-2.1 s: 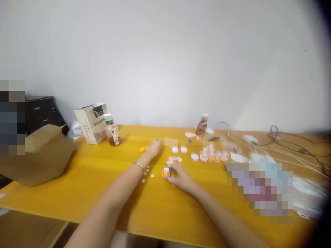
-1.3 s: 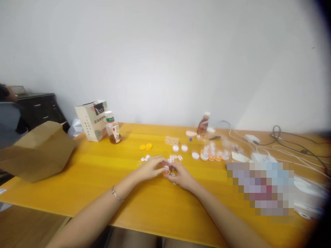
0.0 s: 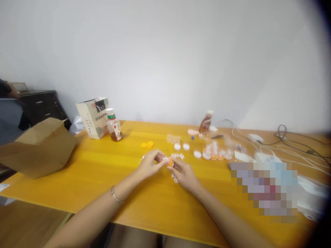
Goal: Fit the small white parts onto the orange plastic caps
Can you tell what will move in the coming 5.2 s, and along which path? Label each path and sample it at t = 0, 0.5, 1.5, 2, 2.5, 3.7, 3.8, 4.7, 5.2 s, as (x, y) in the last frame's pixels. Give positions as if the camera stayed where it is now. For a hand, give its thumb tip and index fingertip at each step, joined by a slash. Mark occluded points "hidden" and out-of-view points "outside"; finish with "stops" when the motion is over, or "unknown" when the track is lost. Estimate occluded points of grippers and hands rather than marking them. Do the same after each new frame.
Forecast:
left hand: (167, 161)/(165, 158) (168, 164)/(167, 160) (167, 166)/(173, 160) (167, 165)/(170, 157) (166, 160)/(164, 162) (166, 165)/(167, 156) (166, 163)/(167, 159) (166, 164)/(168, 161) (163, 155)/(168, 151)
right hand: (169, 167)/(165, 161) (170, 168)/(166, 162) (170, 166)/(165, 159) (170, 165)/(164, 161) (169, 168)/(168, 158) (170, 164)/(167, 161) (172, 161)/(167, 164) (170, 166)/(166, 162) (174, 160)/(168, 157)

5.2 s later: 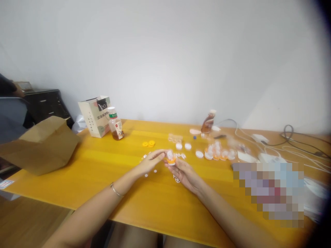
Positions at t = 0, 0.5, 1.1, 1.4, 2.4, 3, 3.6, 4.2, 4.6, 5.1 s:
left hand: (164, 154)/(170, 151) (168, 157)/(170, 152) (170, 161)/(173, 150) (167, 157)/(171, 148) (162, 151)/(168, 146) (166, 154)/(171, 152) (164, 154)/(169, 150) (171, 165)/(171, 155) stops
right hand: (175, 160)/(169, 157) (174, 161)/(171, 159) (175, 161)/(170, 158) (175, 161)/(172, 156) (174, 159)/(168, 160) (170, 165)/(167, 160) (171, 163)/(167, 159) (172, 167)/(173, 160) (175, 166)/(172, 159) (169, 168)/(173, 156)

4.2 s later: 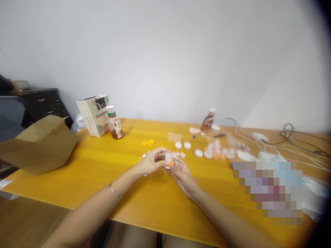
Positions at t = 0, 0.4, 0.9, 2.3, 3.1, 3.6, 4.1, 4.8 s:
orange cap assembly with white parts: (169, 163) (170, 165) (171, 164) hidden (211, 158) stops
clear plastic dome cover: (169, 157) (170, 158) (169, 160) hidden (212, 154) stops
orange plastic cap: (144, 143) (144, 143) (144, 143) (144, 143) (144, 143) (144, 144) (156, 148) (163, 172)
left hand: (170, 164)/(170, 154) (169, 164)/(171, 154) (171, 165)/(168, 154) (141, 148)/(145, 148) (167, 171)/(165, 170) (144, 147)/(145, 145) (154, 152)/(154, 152) (157, 159)/(159, 159)

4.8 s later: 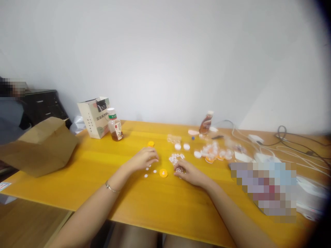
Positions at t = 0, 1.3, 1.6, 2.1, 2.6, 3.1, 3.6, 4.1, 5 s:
left hand: (158, 160)/(159, 160) (149, 161)/(148, 163) (162, 170)/(162, 170) (164, 172)/(164, 173) (164, 172)/(164, 172) (163, 172)/(164, 173) (163, 173)/(165, 174) (163, 175)/(162, 176) (165, 168)/(165, 168)
right hand: (176, 173)/(175, 172) (167, 178)/(166, 168) (166, 176)/(164, 169) (165, 176)/(164, 170) (166, 175)/(165, 170) (166, 174)/(165, 171) (165, 174)/(165, 173) (165, 175)/(163, 176) (166, 168)/(165, 166)

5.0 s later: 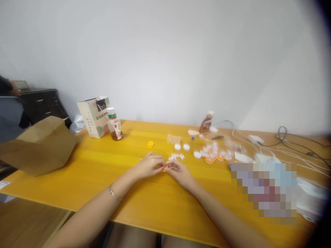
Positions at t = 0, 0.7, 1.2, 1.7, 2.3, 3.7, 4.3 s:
small white round part: hidden (155, 171) (165, 164) (165, 165) (166, 166) (163, 170) (163, 170)
small white round part: (145, 176) (145, 176) hidden hidden (146, 176) (164, 167) (164, 168)
left hand: (165, 168)/(165, 167) (154, 171)/(155, 171) (164, 165)/(164, 165) (161, 165)/(165, 167) (149, 176)/(148, 173) (164, 164)/(164, 165) (165, 164)/(164, 162)
right hand: (165, 168)/(165, 166) (167, 166)/(169, 161) (167, 167)/(168, 162) (168, 167)/(169, 162) (168, 167)/(169, 162) (165, 170)/(165, 164) (165, 171)/(166, 166)

